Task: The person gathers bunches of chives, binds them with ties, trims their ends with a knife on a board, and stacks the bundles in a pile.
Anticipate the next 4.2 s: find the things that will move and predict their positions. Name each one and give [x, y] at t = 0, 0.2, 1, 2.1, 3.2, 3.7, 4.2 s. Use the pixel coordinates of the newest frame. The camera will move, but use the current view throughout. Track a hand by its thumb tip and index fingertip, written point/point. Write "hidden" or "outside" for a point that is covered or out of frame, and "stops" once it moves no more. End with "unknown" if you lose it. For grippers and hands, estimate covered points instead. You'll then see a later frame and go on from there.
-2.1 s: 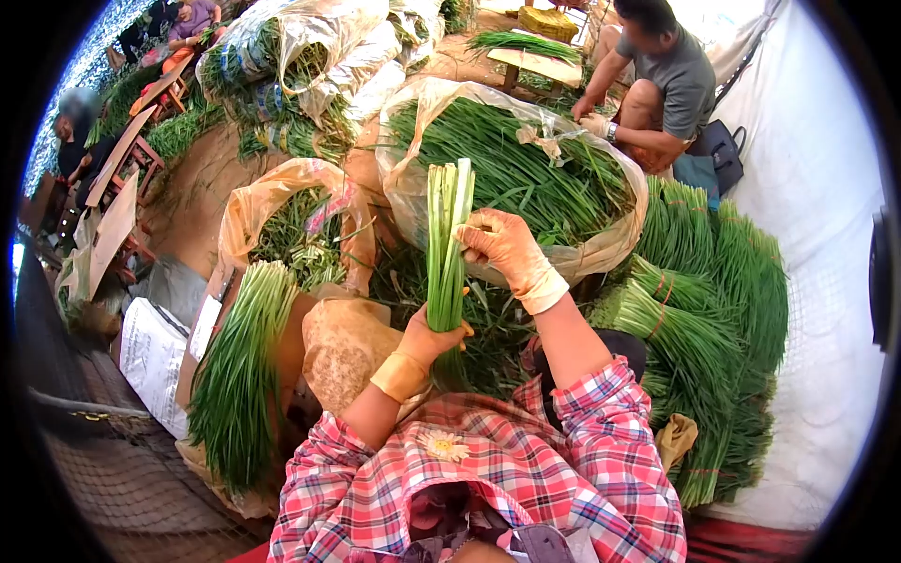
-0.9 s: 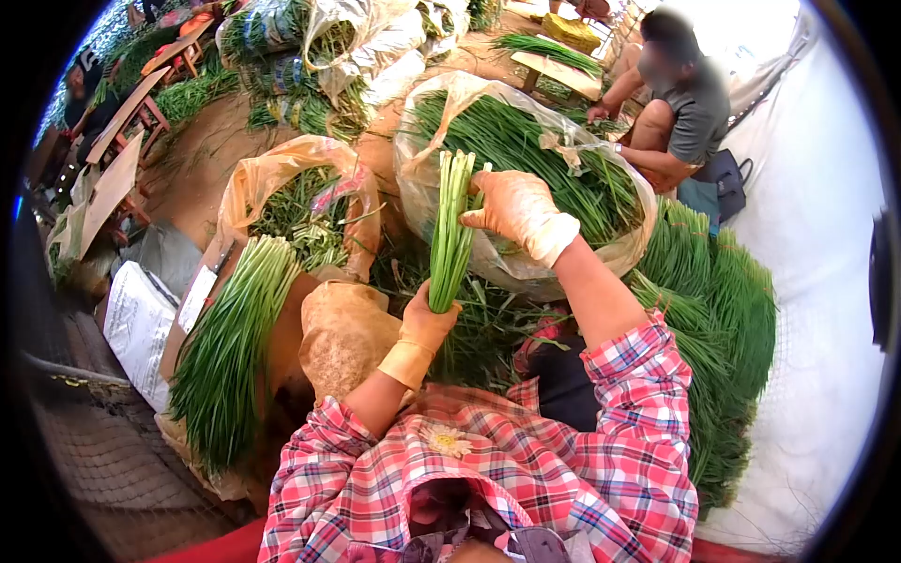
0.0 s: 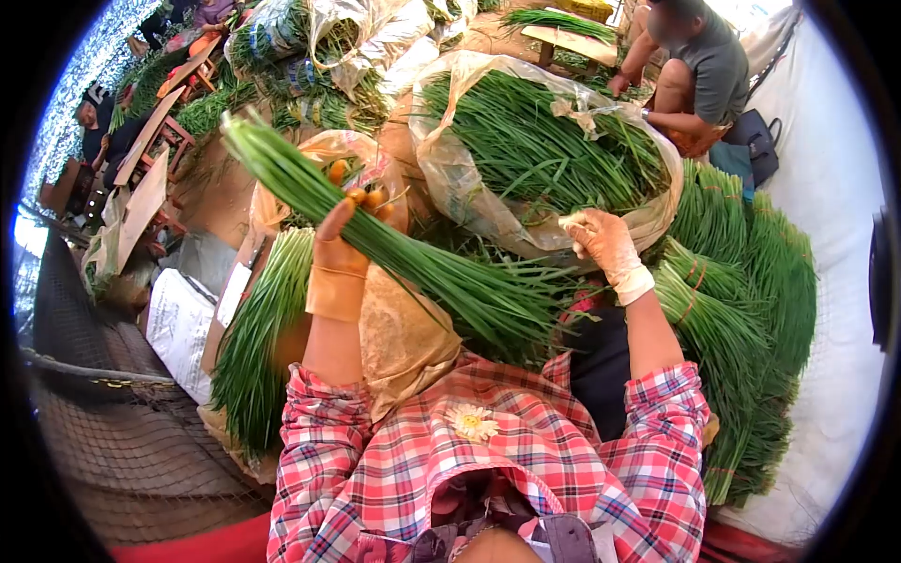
small bunch of chives: [387, 246] [346, 240] [166, 304] hidden hidden hidden hidden
large bundle of chives: [265, 335] [265, 335] [265, 335] [248, 326] [251, 330] stops
red plastic tie: hidden hidden hidden [290, 335] [283, 323] [261, 305] [267, 305]
left hand: [347, 203]/[335, 168] [298, 212]/[284, 172] [180, 342]/[170, 315] [287, 343]/[238, 295] [273, 330]/[235, 290] [276, 330]/[239, 293] [231, 294]/[219, 276]
right hand: [570, 227]/[563, 209] [571, 217]/[564, 200] [390, 252]/[375, 223] [252, 314]/[230, 279] [296, 316]/[298, 312] [269, 304]/[265, 303] [262, 301]/[262, 299]

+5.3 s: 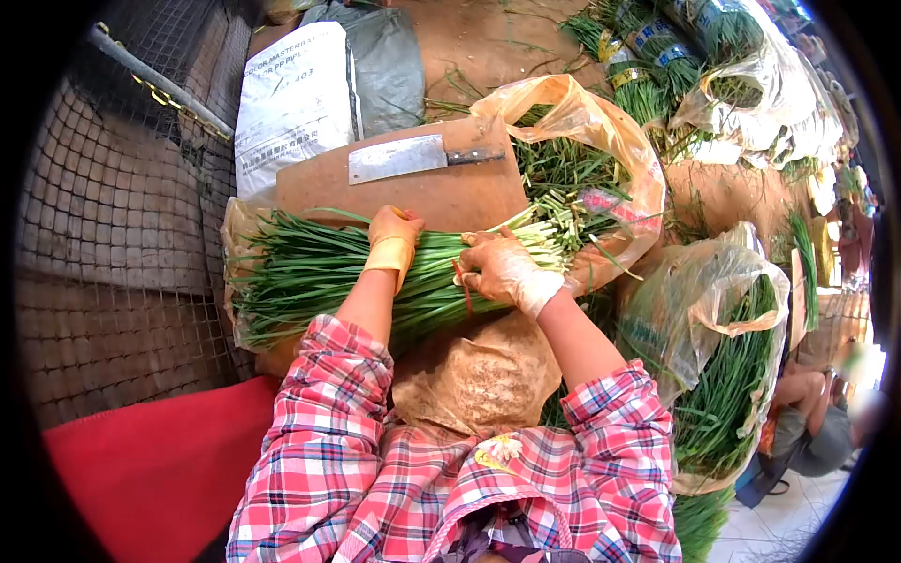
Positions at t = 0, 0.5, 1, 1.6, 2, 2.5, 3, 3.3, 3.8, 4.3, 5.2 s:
large bundle of chives: [398, 274] [410, 273] [407, 273] [400, 279] [389, 275] [389, 277] [404, 274] [400, 271] [410, 278] [415, 248] [395, 254]
red plastic tie: [463, 281] [465, 289] [458, 219] [462, 275] [464, 278] [465, 275] [457, 264] [460, 265] [461, 283] [455, 225] [459, 239]
left hand: [417, 217]/[405, 216] [455, 218]/[446, 213] [461, 220]/[456, 215] [451, 229]/[451, 223] [453, 229]/[451, 225] [456, 224]/[458, 227] [451, 236]/[445, 237] [473, 311]/[474, 310] [462, 338]/[455, 257] [443, 256]/[448, 198] [440, 294]/[427, 209]
right hand: [461, 282]/[467, 269] [461, 282]/[468, 273] [447, 320]/[448, 317] [445, 242]/[448, 248] [445, 238]/[447, 245] [448, 239]/[450, 249] [467, 311]/[461, 228] [465, 280]/[456, 213] [496, 330]/[495, 269] [465, 208]/[483, 184] [449, 215]/[455, 210]

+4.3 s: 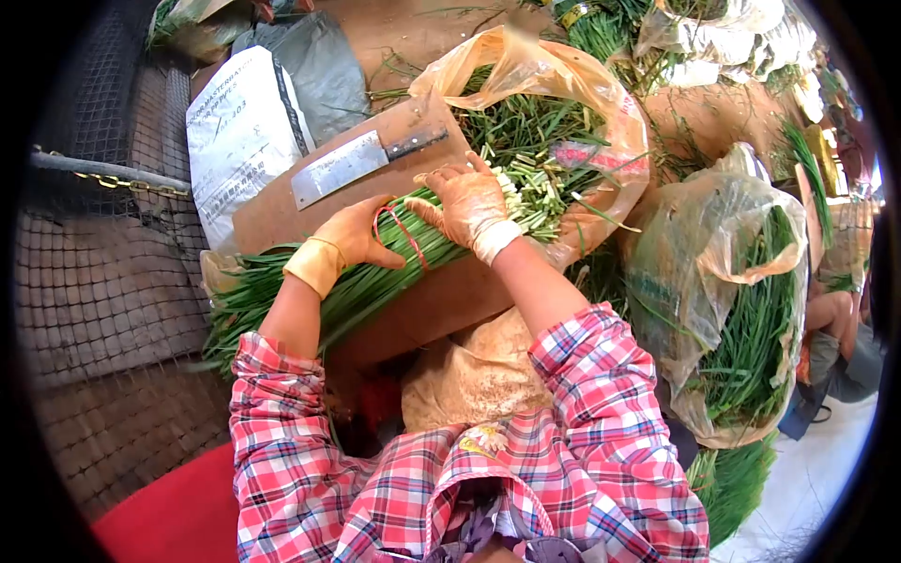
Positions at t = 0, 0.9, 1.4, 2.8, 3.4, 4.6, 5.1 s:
large bundle of chives: [366, 265] [340, 282] [349, 270] [341, 258] [347, 254] [353, 270] [357, 286]
red plastic tie: [401, 229] [399, 249] [406, 260] [368, 262] [363, 255] [382, 275] [405, 307]
left hand: [397, 267]/[392, 199] [400, 310]/[359, 224] [431, 286]/[393, 202] [385, 273]/[357, 202] [383, 271]/[360, 198] [394, 282]/[367, 207] [405, 300]/[378, 240]
right hand: [405, 208]/[424, 174] [381, 226]/[390, 217] [377, 212]/[378, 216] [446, 214]/[458, 193] [511, 192]/[507, 185] [591, 194]/[596, 195] [444, 150]/[423, 129]

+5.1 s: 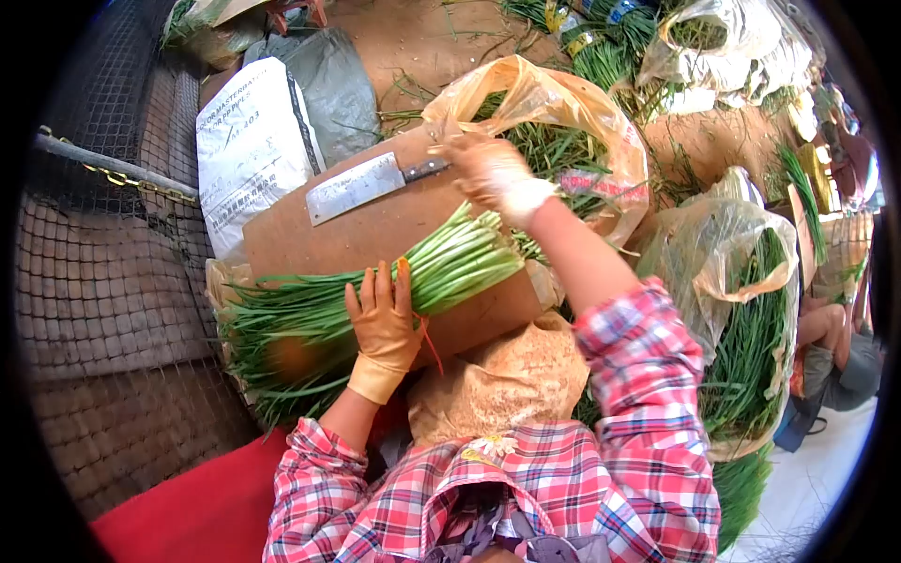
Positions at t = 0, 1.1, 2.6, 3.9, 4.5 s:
large bundle of chives: [374, 303] [378, 297] [363, 299] [427, 367] [722, 509]
red plastic tie: [421, 324] hidden [404, 292] [412, 357] hidden
steel cleaver with dark handle: [369, 183] [500, 268] [451, 185] [344, 204] [344, 204]
left hand: [419, 317]/[399, 259] [462, 286]/[437, 203] [403, 324]/[391, 237] [429, 367]/[417, 274] outside/[792, 500]
right hand: [462, 175]/[443, 153] [538, 346]/[539, 307] [501, 233]/[500, 221] [649, 374]/[649, 355] [658, 516]/[671, 499]

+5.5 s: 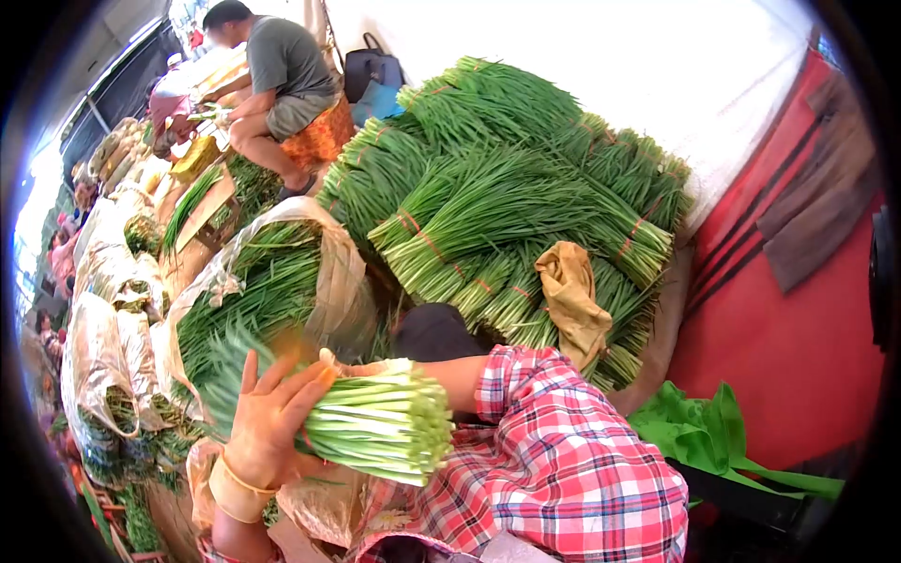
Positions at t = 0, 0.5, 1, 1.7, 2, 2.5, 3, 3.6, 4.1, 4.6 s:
large bundle of chives: [310, 411] [465, 188] [504, 234] [503, 236] [481, 229] stops
red plastic tie: [306, 439] [454, 227] [459, 257] [464, 265] [463, 257] stops
left hand: [331, 458]/[331, 374] [293, 346]/[284, 269] [332, 394]/[313, 361] [395, 279]/[371, 266] [426, 294]/[403, 277] [377, 328]/[366, 314] [312, 471]/[303, 460] [349, 456]/[338, 437] [327, 466]/[316, 451] outside
right hand: [315, 356]/[302, 423] [507, 214]/[470, 206] [484, 241]/[496, 254] [502, 228]/[534, 236] [496, 220]/[531, 226] [514, 234]/[528, 248] [433, 289]/[426, 289] [427, 307]/[421, 300] [435, 308]/[431, 303] [371, 302]/[377, 294]

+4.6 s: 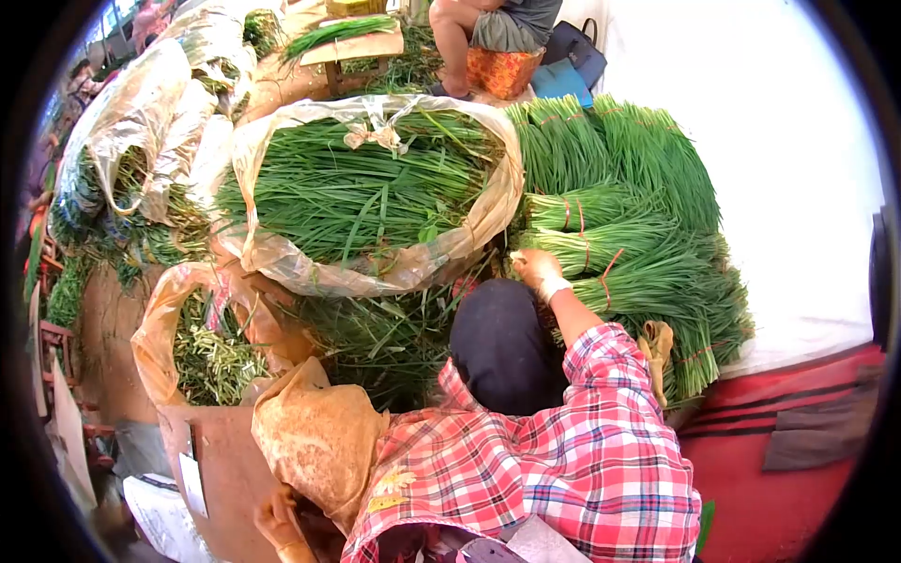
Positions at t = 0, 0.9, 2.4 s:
left hand: [279, 496]/[285, 494] outside [152, 538]/[147, 533]
right hand: [512, 261]/[516, 257] [457, 235]/[452, 216] [407, 335]/[410, 332]

